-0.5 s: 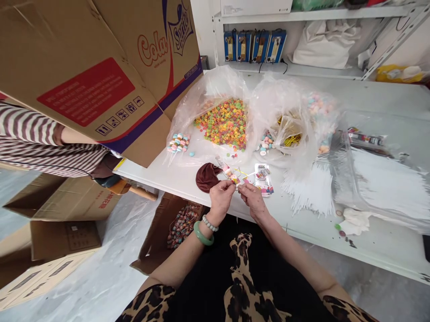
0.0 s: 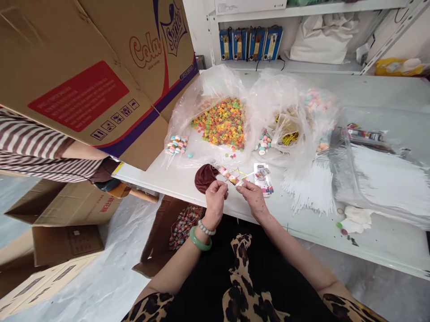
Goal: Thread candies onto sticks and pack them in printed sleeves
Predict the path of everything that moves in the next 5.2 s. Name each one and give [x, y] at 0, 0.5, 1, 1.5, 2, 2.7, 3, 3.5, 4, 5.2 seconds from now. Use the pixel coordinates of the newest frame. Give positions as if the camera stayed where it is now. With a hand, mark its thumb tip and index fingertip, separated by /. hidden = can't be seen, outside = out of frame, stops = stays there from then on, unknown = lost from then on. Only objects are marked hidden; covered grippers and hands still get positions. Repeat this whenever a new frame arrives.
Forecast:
candy skewer in printed sleeve: [231, 177] [223, 177] [224, 177] [224, 178] [223, 178] [222, 182] [221, 183] [227, 182] [225, 177] [228, 175]
left hand: [229, 184]/[227, 188] [226, 175]/[226, 179] [231, 181]/[233, 183] [231, 182]/[234, 180] [227, 180]/[233, 178] [225, 178]/[226, 173] [223, 175]/[225, 173] [233, 180]/[232, 179] [231, 181]/[229, 179] [240, 184]/[236, 183]
right hand: [237, 186]/[243, 194] [235, 190]/[238, 195] [236, 190]/[236, 197] [235, 187]/[240, 197] [236, 193]/[236, 198] [234, 194]/[235, 200] [230, 198]/[235, 200] [233, 193]/[235, 197] [238, 189]/[239, 194] [238, 188]/[241, 197]

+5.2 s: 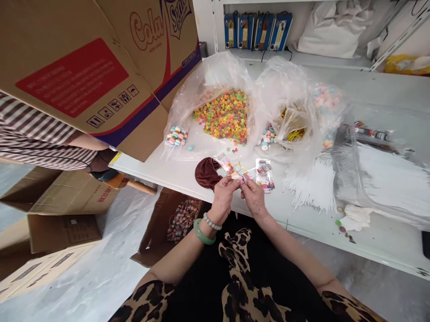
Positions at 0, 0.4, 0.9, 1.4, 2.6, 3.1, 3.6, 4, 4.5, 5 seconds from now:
candy skewer in printed sleeve: [230, 170] [230, 174] [230, 174] [225, 176] [228, 175] [217, 174] [224, 173] [223, 173] [217, 176] [228, 178]
left hand: [242, 179]/[238, 178] [235, 172]/[237, 173] [238, 176]/[234, 174] [232, 175]/[229, 175] [239, 192]/[238, 198] [237, 190]/[235, 197] [231, 178]/[232, 183] [235, 183]/[233, 181] [235, 183]/[238, 183] [235, 191]/[238, 190]
right hand: [240, 183]/[243, 193] [240, 185]/[243, 190] [240, 186]/[243, 193] [239, 187]/[241, 193] [239, 186]/[241, 194] [240, 190]/[238, 186] [239, 193]/[232, 186] [235, 189]/[236, 184] [236, 183]/[237, 188] [231, 192]/[233, 195]

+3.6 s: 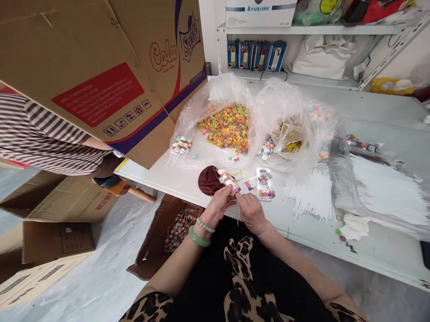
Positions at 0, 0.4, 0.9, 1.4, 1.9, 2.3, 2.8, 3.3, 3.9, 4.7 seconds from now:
gold twist tie: hidden hidden hidden hidden hidden hidden hidden hidden [218, 188] [226, 195]
left hand: [234, 185]/[234, 190] [238, 190]/[236, 188] [238, 190]/[240, 190] [238, 197]/[241, 197] [237, 186]/[239, 187] [238, 199]/[242, 195] [235, 199]/[232, 206] [220, 189]/[218, 196] [224, 187]/[221, 193] [226, 193]/[224, 200]
right hand: [241, 200]/[234, 193] [237, 196]/[238, 191] [239, 190]/[240, 195] [234, 199]/[235, 201] [236, 194]/[236, 197] [236, 197]/[240, 209] [232, 185]/[233, 187] [250, 176]/[246, 176] [230, 186]/[225, 189] [224, 198]/[224, 191]

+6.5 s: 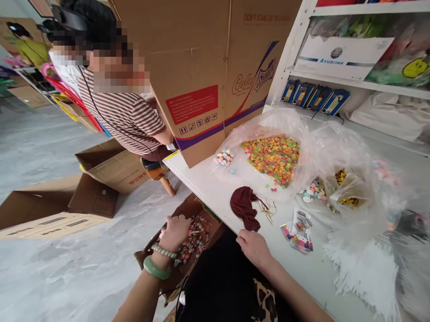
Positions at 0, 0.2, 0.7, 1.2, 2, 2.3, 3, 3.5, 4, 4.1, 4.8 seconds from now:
pastel candy skewer: hidden hidden hidden hidden [229, 158] [241, 161] [272, 199] [270, 204] [263, 208] [262, 210] [261, 216]
round blue candy: [232, 171] [232, 171] [232, 171] [232, 171] [232, 171] [232, 171] [232, 171] [232, 168] [251, 192] [250, 193] [252, 203]
right hand: [239, 237]/[239, 244] [248, 236]/[248, 243] [252, 241]/[252, 246] [252, 237]/[251, 242] [252, 235]/[251, 240] [252, 233]/[251, 238] [275, 212]/[270, 212] [276, 213]/[270, 213] [272, 220]/[266, 221] [272, 223]/[266, 223] [270, 229]/[263, 230]

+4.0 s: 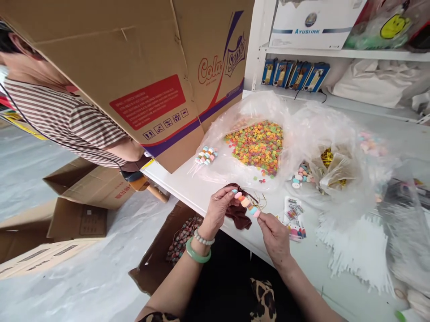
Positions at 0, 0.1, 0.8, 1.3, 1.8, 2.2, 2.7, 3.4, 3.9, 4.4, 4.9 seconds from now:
pastel candy skewer: [249, 207] [248, 209] [248, 214] [253, 217] [257, 214] [301, 214] [316, 212] [327, 219] [298, 214] [297, 213] [285, 214]
brown cloth: [237, 212] [237, 212] [237, 212] [237, 212] [235, 205] [232, 203] [232, 202] [227, 198] stops
printed plastic sleeve: hidden hidden [287, 219] [287, 219] [287, 219] [287, 219] [287, 219] [285, 204] [294, 245] [281, 216] [272, 218]
round blue candy: [234, 191] [234, 193] [239, 202] [243, 203] [248, 203] [295, 202] [313, 200] [327, 207] [286, 202] [293, 199] [277, 200]
left hand: [235, 192]/[237, 188] [235, 194]/[236, 189] [243, 201]/[244, 200] [246, 206]/[248, 210] [241, 202]/[236, 193] [228, 205]/[228, 204] [228, 208]/[228, 208] [282, 211]/[277, 213] [304, 247]/[296, 242] [290, 221]/[282, 223] [276, 210]/[269, 212]
right hand: [260, 218]/[254, 219] [260, 221]/[254, 222] [259, 227]/[252, 229] [258, 226]/[255, 229] [266, 229]/[265, 234] [305, 229]/[302, 230] [312, 223]/[310, 223] [318, 228]/[310, 229] [298, 230]/[293, 225] [290, 229]/[289, 232] [283, 234]/[284, 236]

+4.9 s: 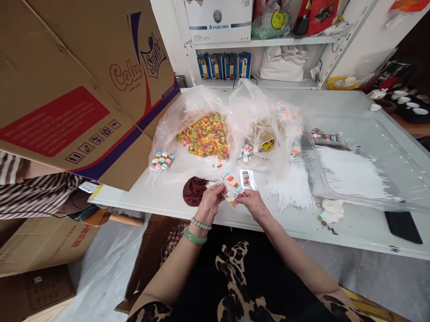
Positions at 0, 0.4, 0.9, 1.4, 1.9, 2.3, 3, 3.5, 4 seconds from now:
printed plastic sleeve: [223, 191] [224, 190] [224, 191] [224, 189] [210, 181] [211, 180] [208, 181] stops
round blue candy: [226, 175] [234, 172] [228, 174] [229, 173] [227, 182] stops
left hand: [226, 184]/[224, 187] [227, 184]/[225, 187] [221, 183]/[228, 188] [231, 191]/[233, 193] [208, 179]/[211, 180] [210, 180]/[213, 181] [209, 180]/[210, 183] stops
right hand: [235, 199]/[236, 201] [234, 197]/[237, 197] [234, 196]/[234, 198] [236, 192]/[237, 196] [250, 199]/[246, 201] [251, 199]/[244, 196] [251, 200]/[244, 197] stops

